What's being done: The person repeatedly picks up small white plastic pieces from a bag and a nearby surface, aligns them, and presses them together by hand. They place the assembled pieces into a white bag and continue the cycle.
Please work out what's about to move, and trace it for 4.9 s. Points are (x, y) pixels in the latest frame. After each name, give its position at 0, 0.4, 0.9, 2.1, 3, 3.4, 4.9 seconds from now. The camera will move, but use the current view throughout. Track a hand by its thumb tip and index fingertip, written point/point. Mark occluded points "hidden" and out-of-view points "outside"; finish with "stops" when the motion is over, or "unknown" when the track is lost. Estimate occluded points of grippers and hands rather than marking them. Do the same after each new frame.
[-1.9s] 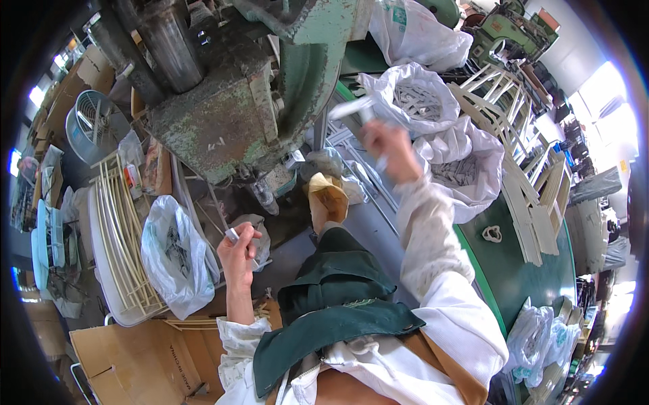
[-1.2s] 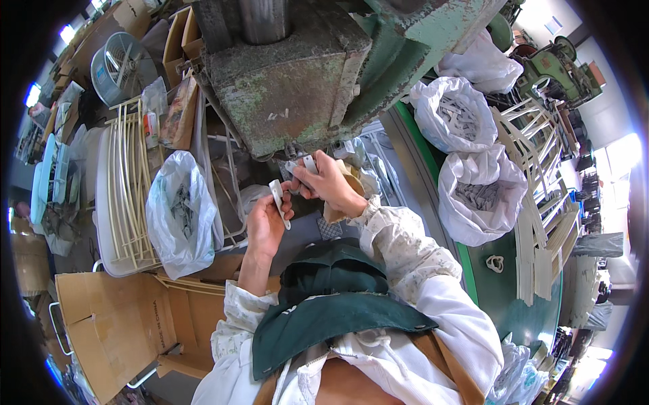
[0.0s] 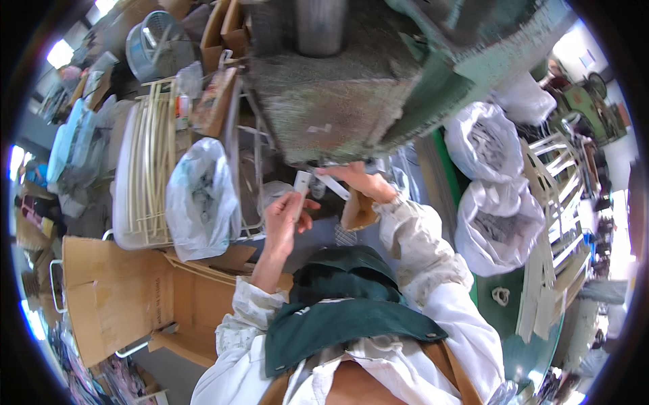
white plastic strip: (300, 191) (308, 186) (316, 179) (316, 178) hidden hidden hidden
white plastic strip: hidden hidden hidden (373, 192) (327, 190) (331, 189) (332, 188)
left hand: (305, 195)/(314, 199) (308, 196)/(316, 196) (314, 181)/(323, 184) (304, 188)/(313, 196) (215, 195)/(214, 196) (220, 205)/(221, 205) (206, 187)/(212, 184)
right hand: (340, 179)/(332, 164) (338, 171)/(340, 160) (331, 186)/(336, 188) (354, 191)/(351, 198) (327, 174)/(319, 189) (329, 173)/(324, 192) (345, 171)/(345, 168)

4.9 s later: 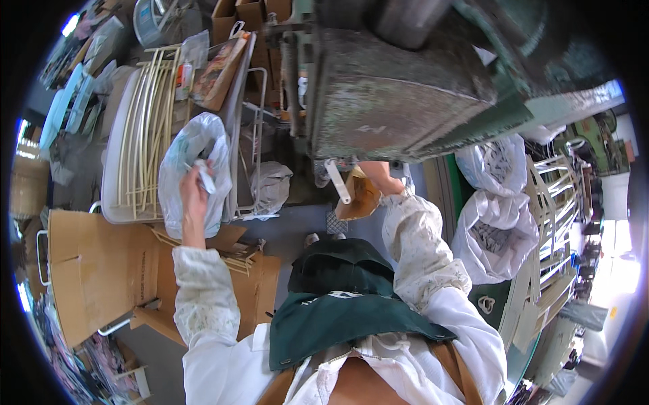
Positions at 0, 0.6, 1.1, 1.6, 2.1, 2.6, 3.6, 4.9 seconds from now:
white plastic strip: (338, 181) (338, 181) (338, 181) (342, 184) (343, 183) (486, 152) hidden hidden
white plastic strip: (205, 178) (310, 206) (329, 210) (319, 171) (317, 171) hidden hidden hidden
white plastic strip: hidden (292, 209) (299, 218) (287, 179) (285, 174) (291, 227) (359, 252) (408, 227)
left hand: (198, 166)/(204, 163) (299, 197)/(306, 190) (316, 214)/(323, 218) (310, 177)/(312, 179) (308, 175)/(310, 177) (293, 213)/(304, 208) (361, 236)/(370, 243) (417, 238)/(417, 240)
right hand: (348, 159)/(348, 156) (340, 191)/(343, 180) (341, 187)/(339, 184) (343, 186)/(341, 195) (345, 187)/(344, 198) (477, 156)/(468, 161) (456, 230)/(464, 220) (444, 229)/(445, 227)

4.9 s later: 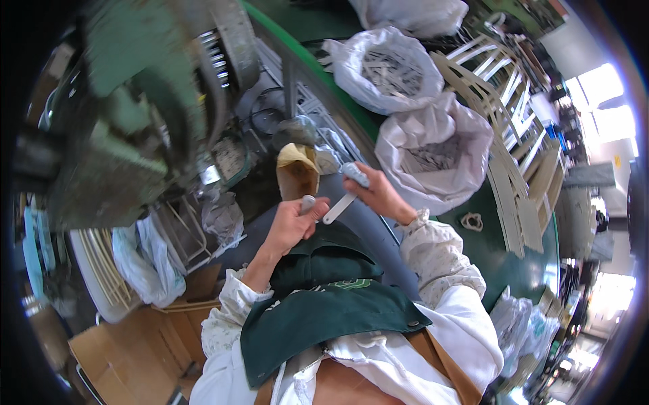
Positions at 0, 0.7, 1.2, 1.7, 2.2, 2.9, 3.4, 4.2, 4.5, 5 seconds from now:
white plastic strip: (307, 204) (203, 240) (197, 225) (227, 235) (255, 290) (237, 247) (194, 216) (197, 213) hidden hidden
white plastic strip: hidden hidden hidden hidden hidden hidden (184, 216) (187, 219) (169, 222) (184, 219)
white plastic strip: (339, 209) (213, 223) (208, 209) (207, 213) (207, 213) (207, 213) (212, 209) (210, 206) (256, 149) hidden
bunch of white plastic strips: (355, 174) (255, 151) hidden hidden hidden (241, 207) (227, 191) (233, 191) (289, 142) (233, 176)
left hand: (321, 209)/(327, 209) (217, 228)/(224, 230) (210, 207)/(217, 209) (216, 217)/(226, 212) (251, 282)/(254, 281) (232, 268)/(217, 245) (192, 214)/(200, 217) (195, 219)/(200, 226) (176, 234)/(184, 228) (195, 221)/(199, 221)
right hand: (349, 184)/(350, 180) (241, 166)/(245, 159) (232, 162)/(232, 155) (227, 155)/(224, 148) (214, 190)/(211, 188) (229, 235)/(229, 228) (215, 209)/(223, 209) (220, 208)/(230, 211) (271, 151)/(272, 158) (228, 187)/(226, 185)

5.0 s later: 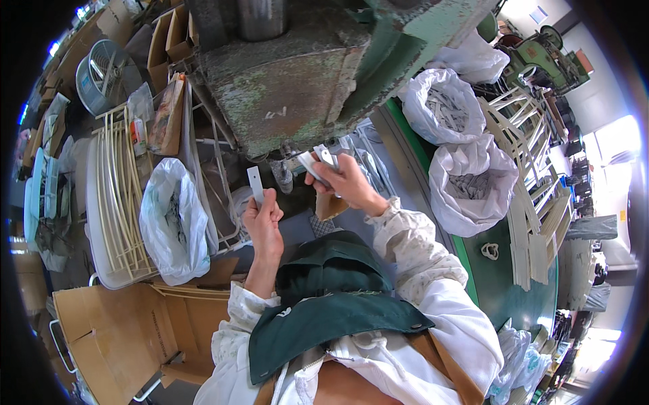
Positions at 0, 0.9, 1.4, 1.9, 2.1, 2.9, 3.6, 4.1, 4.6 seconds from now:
white plastic strip: (256, 186) (275, 172) (266, 172) (265, 172) (262, 174) (263, 183) (274, 175) stops
bunch of white plastic strips: (324, 157) (306, 161) (305, 159) (307, 160) hidden hidden (304, 166) (317, 165) (313, 177)
white plastic strip: (311, 167) (295, 167) (300, 177) (297, 178) (292, 180) (285, 187) (285, 187) (298, 179) (294, 179)
left hand: (267, 191)/(271, 193) (284, 169)/(286, 173) (278, 167)/(278, 172) (277, 165)/(279, 175) (275, 168)/(276, 178) (265, 192)/(276, 188) (267, 178)/(273, 177) (268, 178)/(272, 177) (268, 184)/(273, 188)
right hand: (318, 165)/(313, 163) (293, 168)/(298, 169) (293, 164)/(296, 168) (297, 164)/(297, 166) (307, 150)/(303, 148) (292, 158)/(293, 151) (288, 178)/(295, 174) (301, 179)/(301, 180) (300, 186)/(301, 189)

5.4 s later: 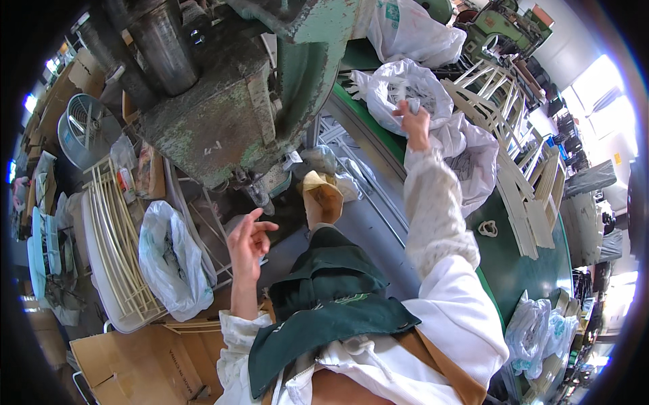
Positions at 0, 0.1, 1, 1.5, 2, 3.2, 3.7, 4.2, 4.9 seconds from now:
bunch of white plastic strips: (414, 105) (406, 106) hidden hidden hidden hidden hidden hidden (286, 196)
white plastic strip: hidden hidden hidden hidden hidden (252, 239) (250, 237) (251, 238) (275, 236)
white plastic strip: hidden hidden hidden hidden hidden (236, 236) (235, 244) (232, 240) (251, 242)
left hand: (245, 219)/(259, 212) (263, 213)/(274, 208) (257, 199)/(267, 204) (195, 252)/(183, 256) (191, 253)/(190, 253) (245, 233)/(252, 223) (241, 237)/(250, 228) (248, 232)/(256, 226) (261, 238)/(274, 238)
right hand: (394, 107)/(392, 111) (391, 115)/(391, 113) (270, 176)/(268, 169) (284, 171)/(281, 165) (287, 168)/(284, 162) (261, 191)/(261, 193) (259, 192)/(259, 195) (267, 177)/(264, 174) (277, 219)/(274, 215)

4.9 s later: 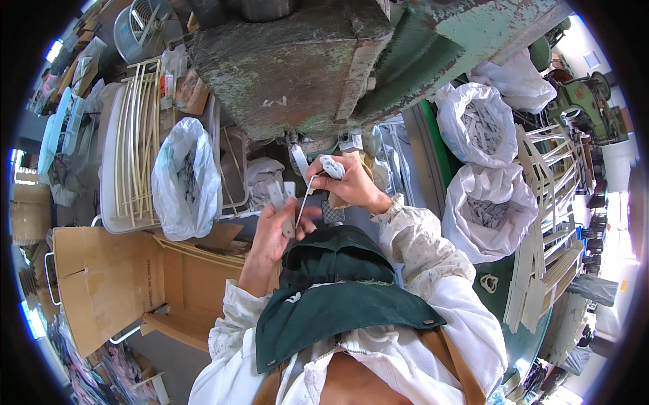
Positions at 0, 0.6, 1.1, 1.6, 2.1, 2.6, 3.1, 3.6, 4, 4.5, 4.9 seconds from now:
bunch of white plastic strips: (332, 167) (323, 162) (325, 165) (372, 152) (340, 151) (320, 151) (322, 150) (323, 149) (325, 149) (322, 156) (326, 163)
white plastic strip: (300, 162) (305, 160) (307, 164) (353, 139) hidden hidden hidden hidden hidden hidden hidden
white plastic strip: (303, 202) (286, 155) (288, 159) hidden hidden hidden hidden hidden hidden hidden hidden
white plastic strip: (289, 194) (275, 151) (272, 164) (247, 164) (270, 170) (284, 154) (275, 168) (274, 184) (284, 172) (288, 162) (288, 159)
white plastic strip: (276, 197) (261, 152) (263, 166) (230, 178) (265, 181) (275, 157) (263, 175) (254, 177) (267, 159) (271, 152) (269, 168)
white plastic strip: hidden hidden hidden hidden (325, 159) (307, 161) (305, 169) (305, 169) (305, 169) (306, 164) (305, 161)
left hand: (288, 198)/(300, 202) (285, 157)/(285, 156) (281, 168)/(280, 168) (252, 169)/(259, 165) (289, 170)/(292, 167) (298, 151)/(298, 156) (281, 171)/(287, 177) (272, 177)/(280, 171) (284, 159)/(292, 158) (290, 153)/(295, 157) (285, 167)/(289, 176)
right hand: (313, 187)/(311, 181) (309, 172)/(316, 184) (310, 173)/(313, 183) (363, 156)/(359, 163) (337, 158)/(339, 159) (312, 148)/(312, 153) (314, 135)/(315, 130) (312, 148)/(313, 139) (306, 155)/(310, 148) (310, 168)/(312, 175) (311, 172)/(314, 179)

